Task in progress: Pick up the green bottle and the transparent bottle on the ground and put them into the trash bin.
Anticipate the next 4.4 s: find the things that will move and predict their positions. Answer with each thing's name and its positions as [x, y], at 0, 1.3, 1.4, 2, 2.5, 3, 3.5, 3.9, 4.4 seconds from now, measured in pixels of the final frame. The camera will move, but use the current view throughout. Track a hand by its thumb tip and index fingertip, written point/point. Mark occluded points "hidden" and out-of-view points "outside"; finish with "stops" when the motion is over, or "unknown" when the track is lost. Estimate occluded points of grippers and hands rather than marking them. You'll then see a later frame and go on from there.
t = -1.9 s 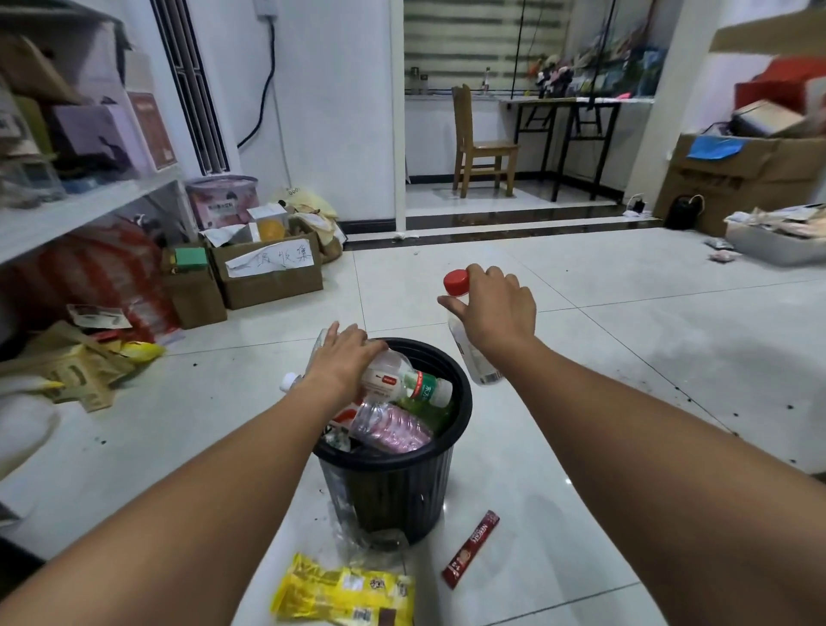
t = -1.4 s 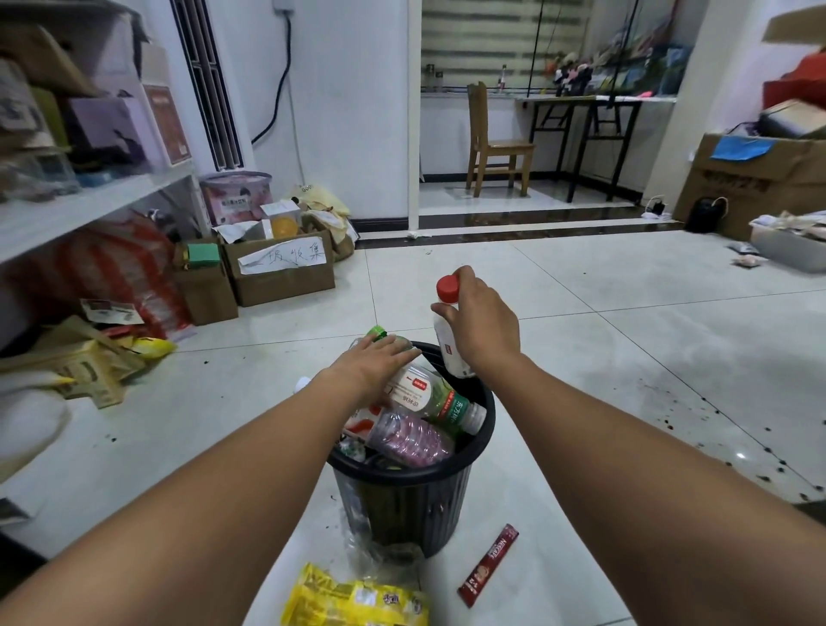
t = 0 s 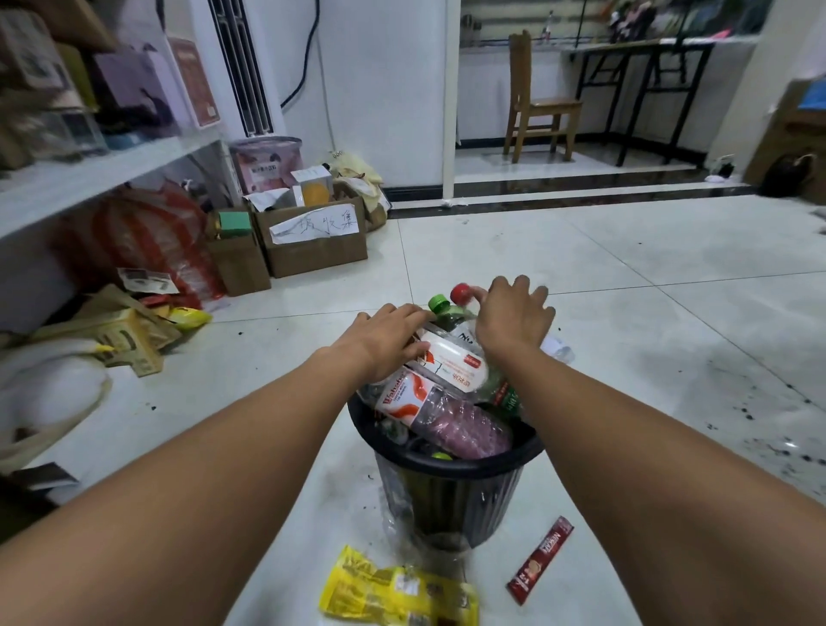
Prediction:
clear bottle with red cap: [506, 323] [476, 326] [476, 327] [508, 340] [452, 307] [472, 321] stops
left hand: [429, 340]/[435, 309] [413, 322]/[420, 292] [412, 320]/[419, 289] [442, 317]/[450, 279] [418, 309]/[426, 275] [455, 308]/[462, 272] [450, 310]/[456, 268] [478, 388]/[479, 336] [612, 444]/[607, 382]
right hand: [485, 294]/[500, 289] [476, 298]/[497, 294] [477, 298]/[500, 291] [523, 369]/[534, 329] [454, 327]/[474, 293] [469, 307]/[488, 281] [510, 295]/[510, 269] [566, 357]/[559, 322] [699, 451]/[690, 404]

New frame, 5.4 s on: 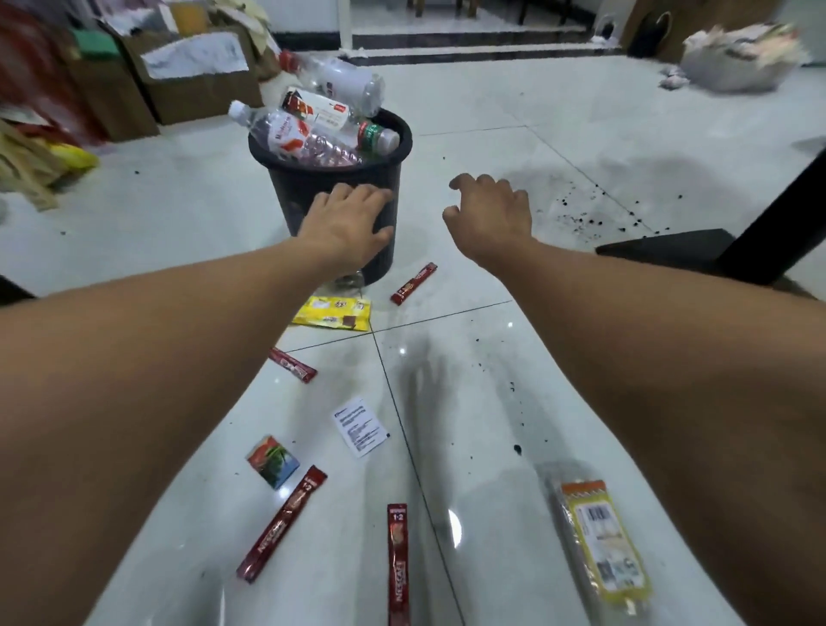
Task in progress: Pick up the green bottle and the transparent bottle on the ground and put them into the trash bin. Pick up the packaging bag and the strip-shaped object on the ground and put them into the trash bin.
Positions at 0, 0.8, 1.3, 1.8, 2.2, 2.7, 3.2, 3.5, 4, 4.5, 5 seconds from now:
clear bag with orange and yellow label: [604, 549] [604, 549] [604, 549] [604, 549] [604, 549] [547, 505] [496, 398] [505, 319] [480, 185] [373, 95] [406, 87]
red Nescafe stick sachet: [398, 565] [398, 565] [398, 565] [411, 584] [442, 444] [439, 432] [399, 359] [400, 272] [344, 164] [225, 93] [206, 128]
left hand: [391, 222]/[389, 183] [429, 464]/[422, 423] [437, 519]/[411, 472] [421, 518]/[423, 478] [436, 460]/[434, 433] [441, 432]/[434, 434] [403, 354]/[393, 356] [400, 280]/[385, 281] [352, 153]/[335, 172] [233, 91]/[229, 92] [305, 114]/[300, 105]
right hand: [457, 201]/[460, 177] [525, 401]/[530, 371] [535, 464]/[538, 431] [561, 492]/[567, 457] [562, 514]/[587, 472] [541, 548]/[570, 467] [483, 441]/[527, 394] [499, 361]/[536, 308] [461, 215]/[504, 155] [348, 121]/[398, 73] [386, 116]/[433, 68]

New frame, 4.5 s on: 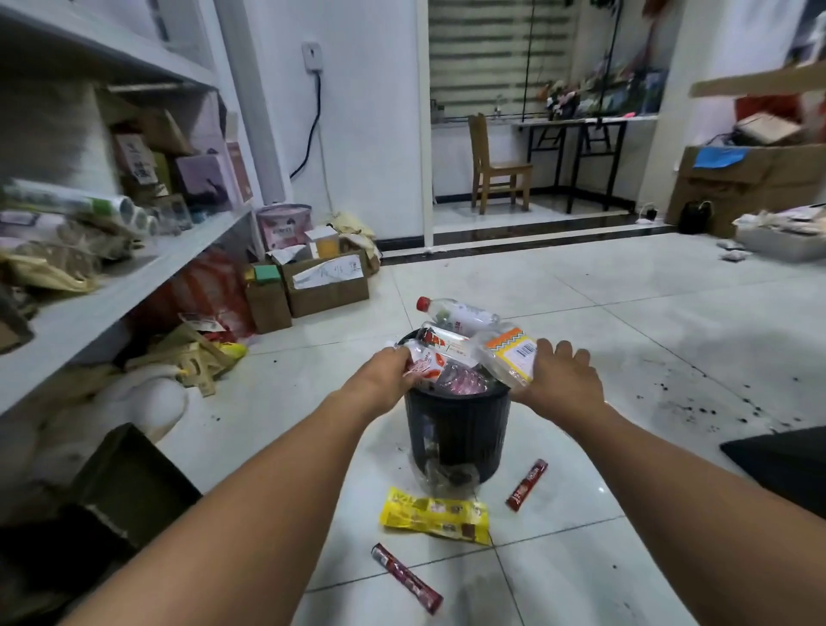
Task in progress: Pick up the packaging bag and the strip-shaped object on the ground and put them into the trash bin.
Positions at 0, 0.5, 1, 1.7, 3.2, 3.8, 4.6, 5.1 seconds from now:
clear bag with orange and yellow label: [516, 358] [546, 348] [544, 317] [436, 315] [444, 332] stops
red Nescafe stick sachet: [410, 368] [394, 390] [416, 387] [439, 384] stops
left hand: [417, 368]/[409, 362] [463, 374]/[456, 364] [476, 374]/[477, 368] [412, 340]/[409, 342] [422, 416]/[412, 386] [434, 544]/[419, 514] outside outside
right hand: [504, 387]/[539, 347] [530, 376]/[563, 336] [535, 343]/[561, 307] [432, 333]/[444, 301] [463, 392]/[463, 364] [483, 524]/[479, 492] [481, 618]/[481, 581] outside/[480, 600]

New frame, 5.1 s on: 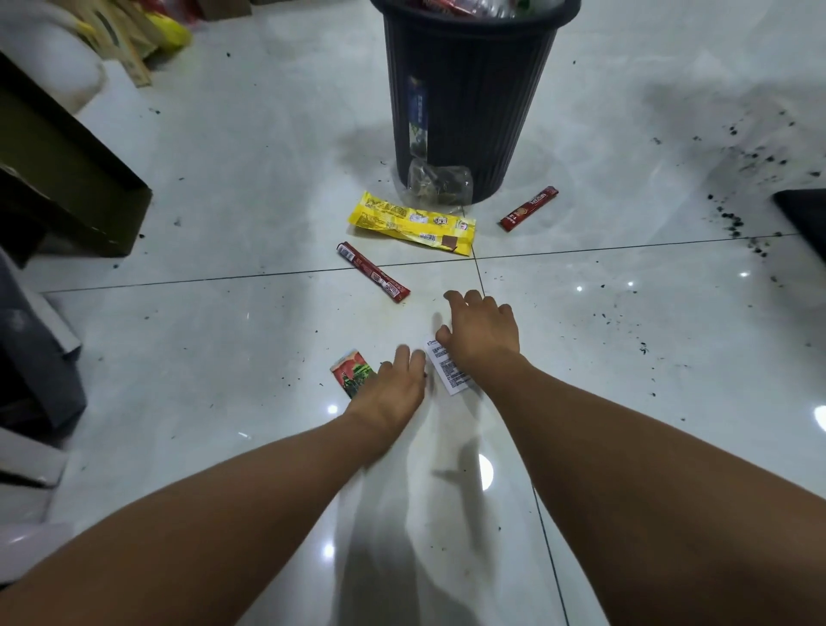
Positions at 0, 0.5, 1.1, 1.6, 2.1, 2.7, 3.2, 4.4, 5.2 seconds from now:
red Nescafe stick sachet: [337, 386] [309, 330] [381, 206] outside outside outside stops
small white printed packet: [449, 367] [429, 352] [507, 215] outside outside outside outside hidden hidden
left hand: [413, 372]/[415, 362] [375, 304]/[377, 281] [418, 207]/[405, 196] outside outside outside outside [407, 103]/[408, 61] [392, 377]/[371, 328]
right hand: [444, 321]/[450, 290] [438, 369]/[448, 332] [508, 221]/[511, 215] outside outside outside outside [576, 38]/[578, 21] [455, 227]/[465, 202]

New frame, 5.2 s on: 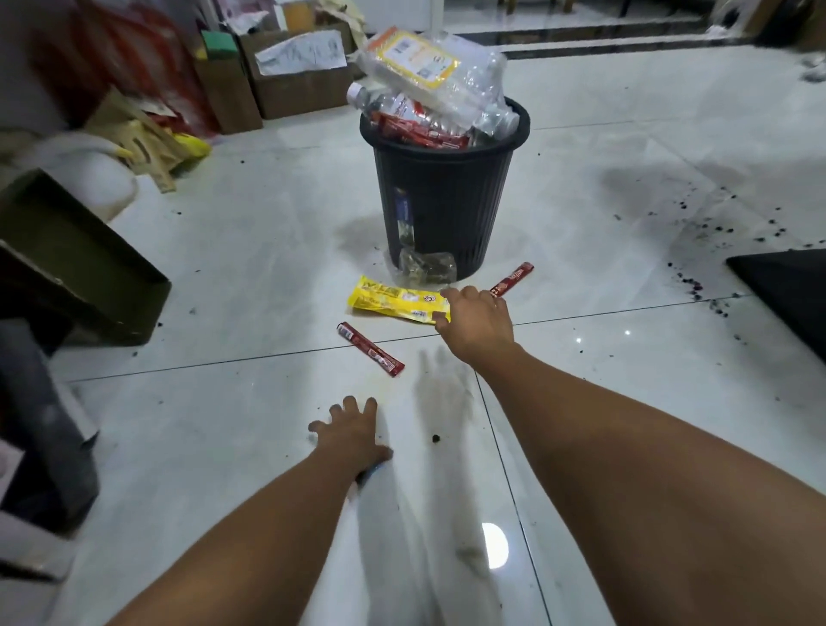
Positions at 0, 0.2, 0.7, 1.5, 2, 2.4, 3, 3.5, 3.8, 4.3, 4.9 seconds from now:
red Nescafe stick sachet: [370, 348] [370, 348] [370, 348] [374, 341] [493, 169] [567, 83] [437, 84] [401, 126] stops
small red, green and blue packet: [364, 474] [349, 436] [314, 345] [324, 287] [400, 95] hidden hidden hidden hidden hidden [454, 141]
left hand: [390, 450]/[369, 403] [392, 462]/[365, 405] [337, 318]/[309, 314] [313, 274]/[307, 267] [380, 63]/[385, 58] [421, 86]/[431, 93] [350, 53]/[354, 53] [302, 62]/[314, 54] [337, 100]/[329, 71] [433, 145]/[409, 131] [426, 248]/[410, 234]
right hand: [439, 312]/[447, 289] [445, 328]/[448, 308] [398, 331]/[404, 310] [392, 349]/[392, 334] [497, 186]/[495, 169] [568, 86]/[566, 69] [446, 80]/[451, 70] [432, 92]/[424, 87] [431, 80]/[442, 64] [550, 117]/[550, 95] [515, 211]/[524, 196]

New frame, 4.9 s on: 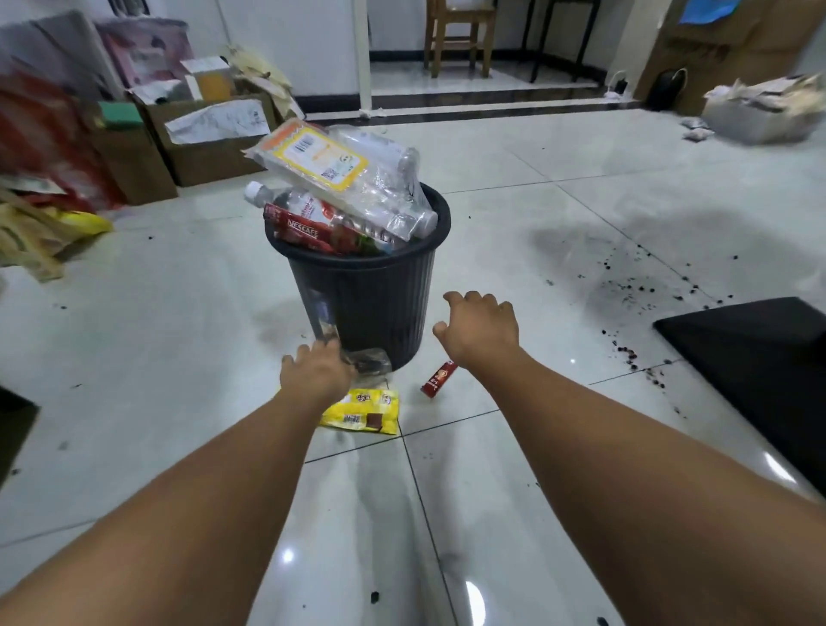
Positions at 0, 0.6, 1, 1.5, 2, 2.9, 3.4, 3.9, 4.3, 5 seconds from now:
red Nescafe stick sachet: [440, 377] [440, 377] [440, 377] [416, 371] [450, 298] [476, 137] [435, 155] [436, 146] [411, 163] [411, 163]
yellow snack wrapper: [359, 410] [359, 410] [334, 399] [315, 427] [337, 314] [333, 216] [329, 220] [332, 217] [345, 225] [330, 218]
left hand: [348, 358]/[331, 338] [360, 385]/[361, 361] [364, 434]/[363, 383] [335, 431]/[345, 420] [348, 329]/[358, 325] [342, 230]/[372, 202] [335, 224]/[368, 198] [319, 221]/[354, 199] [309, 198]/[346, 175] [277, 319]/[295, 299]
right hand: [442, 317]/[451, 295] [412, 346]/[423, 333] [420, 367]/[430, 352] [440, 387]/[437, 377] [460, 321]/[475, 299] [495, 165]/[501, 143] [464, 171]/[458, 174] [442, 170]/[449, 154] [432, 188]/[436, 166] [459, 278]/[452, 285]

